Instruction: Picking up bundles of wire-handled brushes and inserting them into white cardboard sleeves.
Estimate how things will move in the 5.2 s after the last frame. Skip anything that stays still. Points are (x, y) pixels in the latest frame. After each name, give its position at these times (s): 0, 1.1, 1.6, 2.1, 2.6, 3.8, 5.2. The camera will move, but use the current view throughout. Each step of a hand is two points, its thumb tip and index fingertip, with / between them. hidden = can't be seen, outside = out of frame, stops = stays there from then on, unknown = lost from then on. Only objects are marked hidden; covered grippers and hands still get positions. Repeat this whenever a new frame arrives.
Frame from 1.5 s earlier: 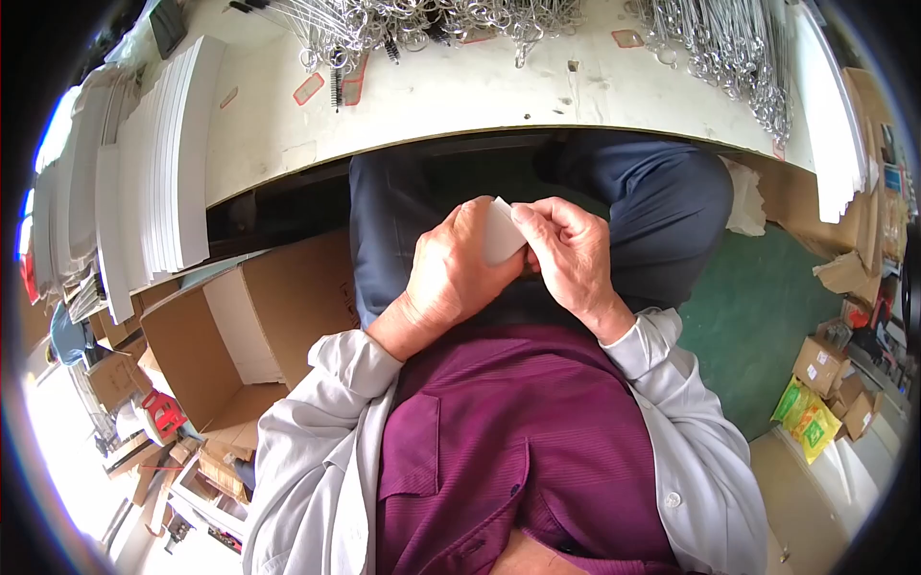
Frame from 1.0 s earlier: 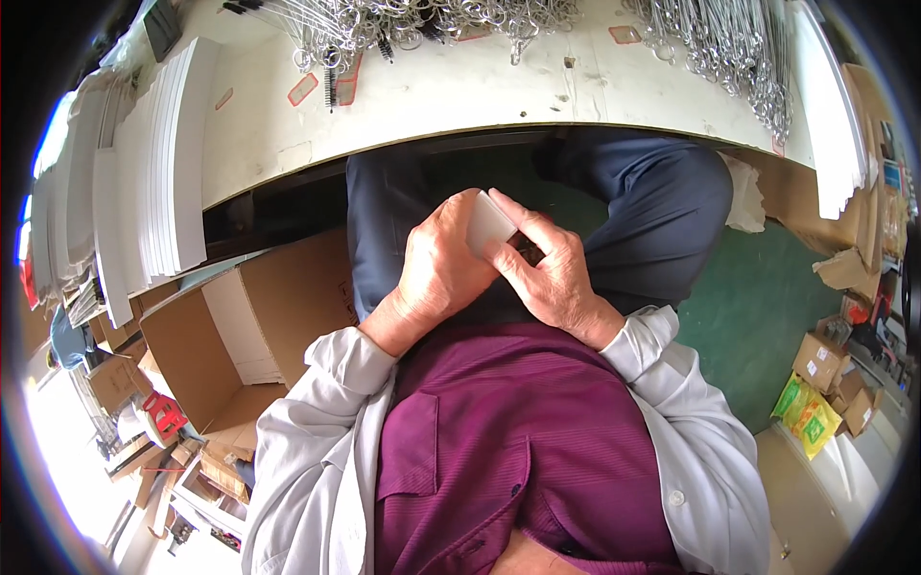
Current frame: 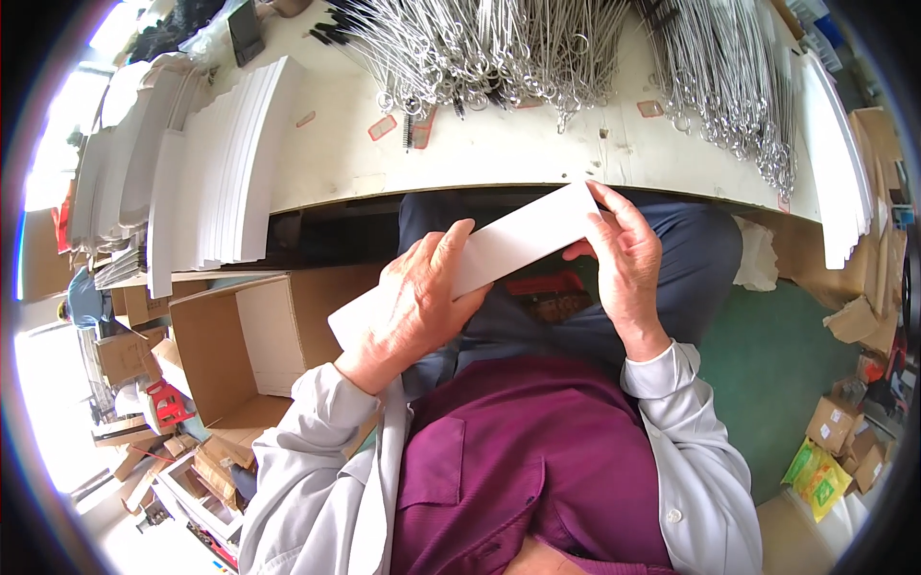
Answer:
long white cardboard sleeve: (472, 262) (400, 169) (366, 115) (315, 156) (320, 134) stops
left hand: (479, 288)/(466, 224) (408, 201)/(414, 139) (379, 158)/(343, 115) (332, 113)/(299, 120) (462, 135)/(442, 120) (560, 99)/(551, 87) (610, 166)/(615, 158)
right hand: (586, 213)/(586, 179) (625, 158)/(617, 148) (630, 157)/(620, 152) (623, 156)/(614, 149) (596, 120)/(602, 103) (577, 101)/(585, 91) (606, 15)/(574, 16)

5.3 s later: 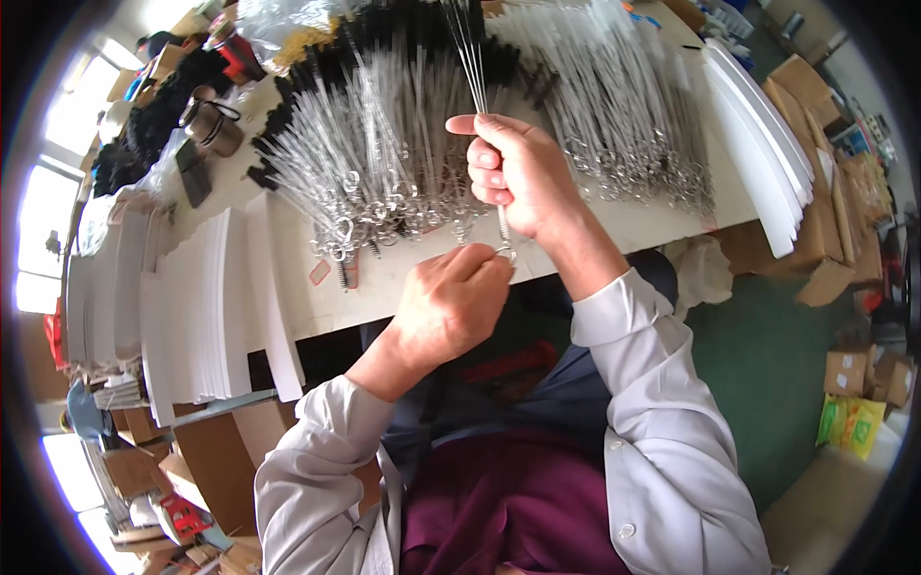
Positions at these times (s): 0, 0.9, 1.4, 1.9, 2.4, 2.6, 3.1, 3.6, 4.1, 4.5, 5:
bundle of black-bristled wire brushes: (482, 112) (644, 161) (641, 160) (638, 160) (640, 161) (647, 144) (593, 134) (590, 134) (596, 135) (591, 155) (525, 250)
bundle of white-tipped wire brushes: hidden hidden hidden (543, 126) (560, 113) (555, 110) (574, 112) (514, 28) (478, 10) (535, 210) (507, 270)
left hand: (502, 275)/(506, 267) (557, 204)/(544, 189) (553, 185)/(532, 178) (553, 163)/(542, 171) (575, 166)/(562, 171) (569, 169)/(556, 171) (550, 111)/(545, 120) outside outside outside/(381, 13) (383, 134)/(396, 154)
right hand: (478, 117)/(450, 126) (637, 179)/(614, 186) (632, 181)/(611, 185) (629, 182)/(608, 186) (632, 182)/(609, 190) (634, 157)/(608, 165) (590, 137)/(568, 150) (586, 137)/(563, 147) (592, 138)/(569, 149) (611, 167)/(581, 189) (551, 285)/(533, 315)

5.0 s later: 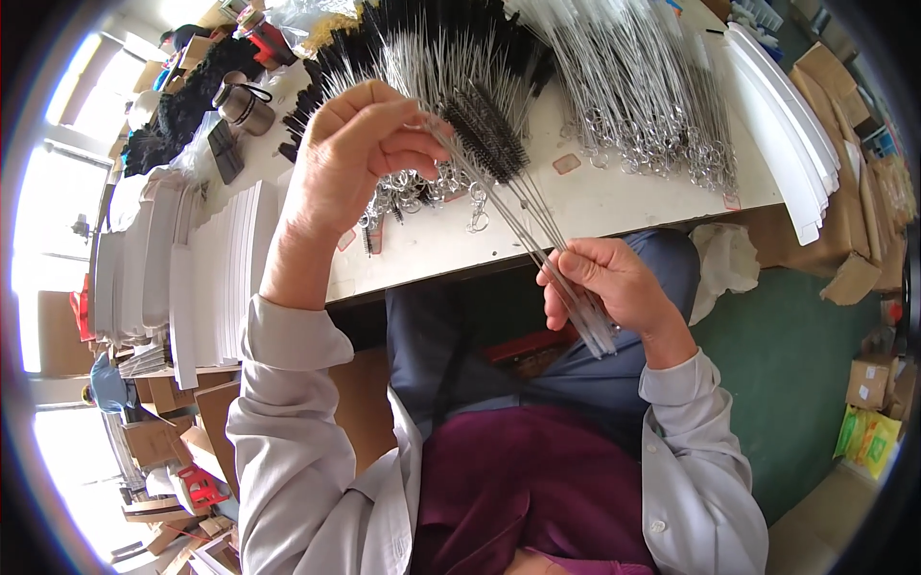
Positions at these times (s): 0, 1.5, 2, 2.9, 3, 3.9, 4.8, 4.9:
long white cardboard sleeve: (283, 194) (283, 194) (283, 194) (277, 291) (276, 293) (239, 310) (235, 316) (234, 316)
bundle of black-bristled wire brushes: (540, 216) (489, 251) (483, 255) (483, 270) (482, 272) (447, 327) (442, 335) (442, 335)
bundle of white-tipped wire brushes: (518, 230) (487, 255) (481, 259) (482, 274) (480, 276) (445, 331) (440, 337) (440, 337)
left hand: (398, 102)/(410, 120) (485, 227)/(498, 254) (444, 248)/(450, 250) (283, 291)/(310, 291) (276, 292)/(310, 285) (284, 290)/(285, 261) stops
right hand: (565, 250)/(548, 281) (523, 279)/(514, 322) (503, 286)/(494, 278) (503, 294)/(495, 295) (500, 295)/(493, 295) (481, 348)/(479, 336) (475, 355)/(476, 347) (474, 356)/(476, 349)

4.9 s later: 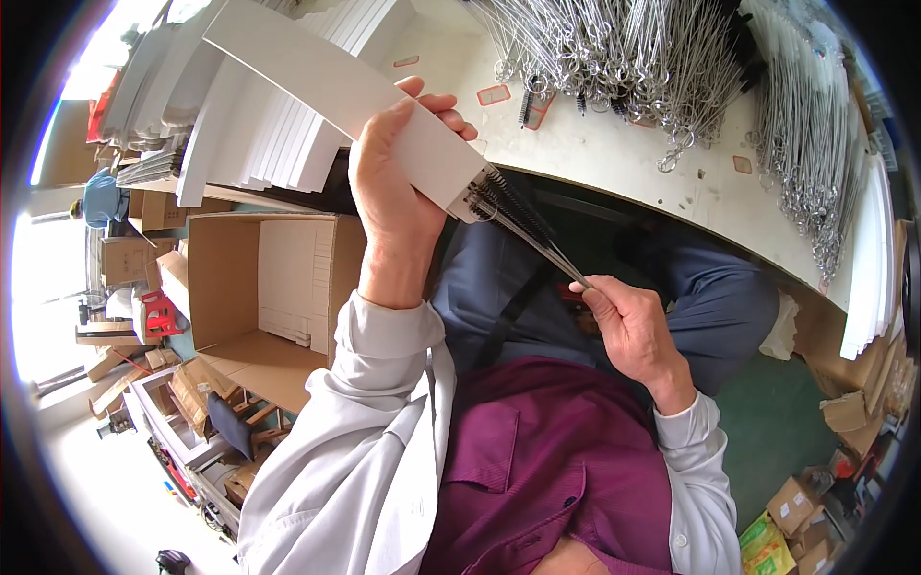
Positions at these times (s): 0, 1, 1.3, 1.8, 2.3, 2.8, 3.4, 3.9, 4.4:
long white cardboard sleeve: (350, 101) (413, 124) (437, 131) (484, 156) (496, 203) (487, 280) (515, 301) (558, 296) (564, 295)
bundle of black-bristled wire brushes: (555, 253) (558, 228) (581, 242) (605, 271) (620, 287) (611, 289) (609, 276) stops
bundle of white-tipped wire brushes: (551, 254) (562, 237) (586, 250) (605, 273) (621, 290) (613, 293) (609, 280) stops
left hand: (398, 105)/(420, 83) (448, 124)/(481, 125) (480, 134)/(514, 139) (546, 194)/(571, 203) (565, 308)/(600, 245) (542, 311)/(562, 270) (559, 311)/(552, 281) stops
right hand: (584, 294)/(582, 286) (574, 267)/(588, 251) (576, 276)/(596, 247) (558, 275)/(588, 223) (584, 295)/(604, 249) (585, 307)/(603, 264) (623, 258)/(629, 249) (630, 255)/(636, 256) (631, 257)/(626, 257)

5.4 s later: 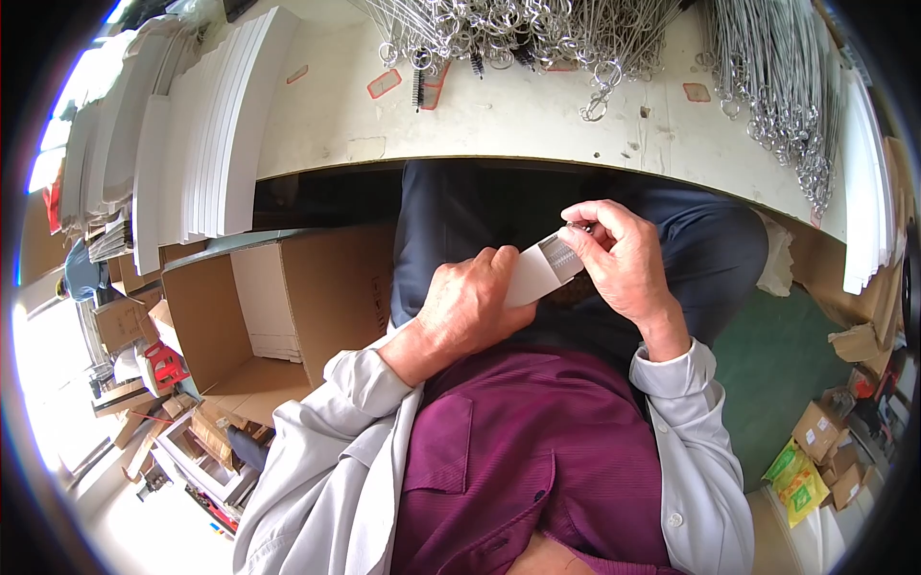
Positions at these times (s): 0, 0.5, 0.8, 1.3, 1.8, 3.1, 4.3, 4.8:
long white cardboard sleeve: (524, 276) (528, 268) stops
left hand: (525, 294)/(508, 269) (525, 288)/(509, 259) (526, 289)/(508, 259) (526, 283)/(507, 254) (543, 282)/(528, 226) stops
right hand: (564, 234)/(569, 215) (568, 236)/(572, 220) (561, 237)/(566, 217) (551, 241)/(552, 226) (567, 267)/(546, 246) (562, 249)/(547, 233) (549, 251)/(542, 243) (540, 255)/(538, 243)

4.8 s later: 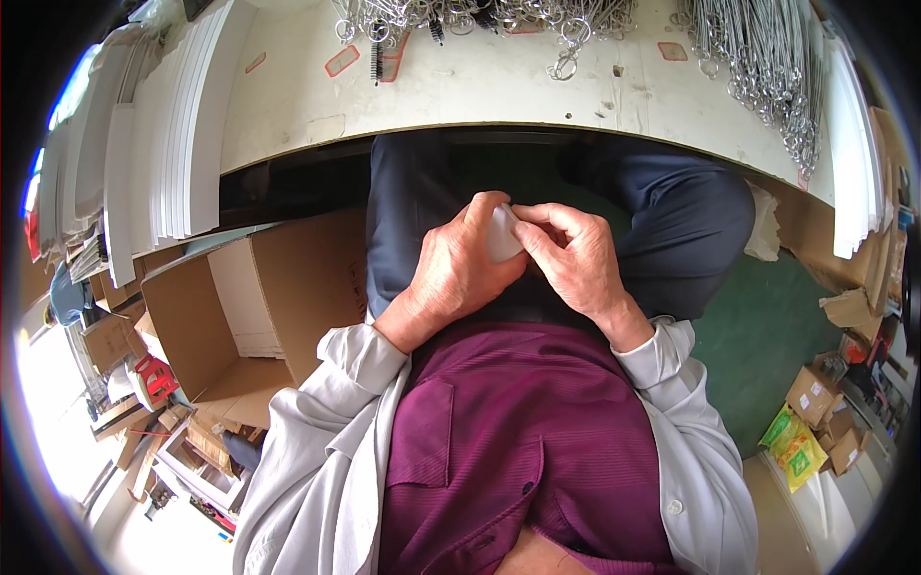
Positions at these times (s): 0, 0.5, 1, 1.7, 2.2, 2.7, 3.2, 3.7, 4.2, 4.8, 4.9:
right hand: (516, 226)/(513, 214) (519, 224)/(520, 217) (521, 219)/(526, 222) (527, 217)/(529, 226) (527, 217)/(527, 225) (528, 221)/(525, 227) (528, 220)/(526, 230) (522, 243)/(514, 221) (519, 237)/(506, 206) (527, 226)/(520, 231) (525, 233)/(517, 232)

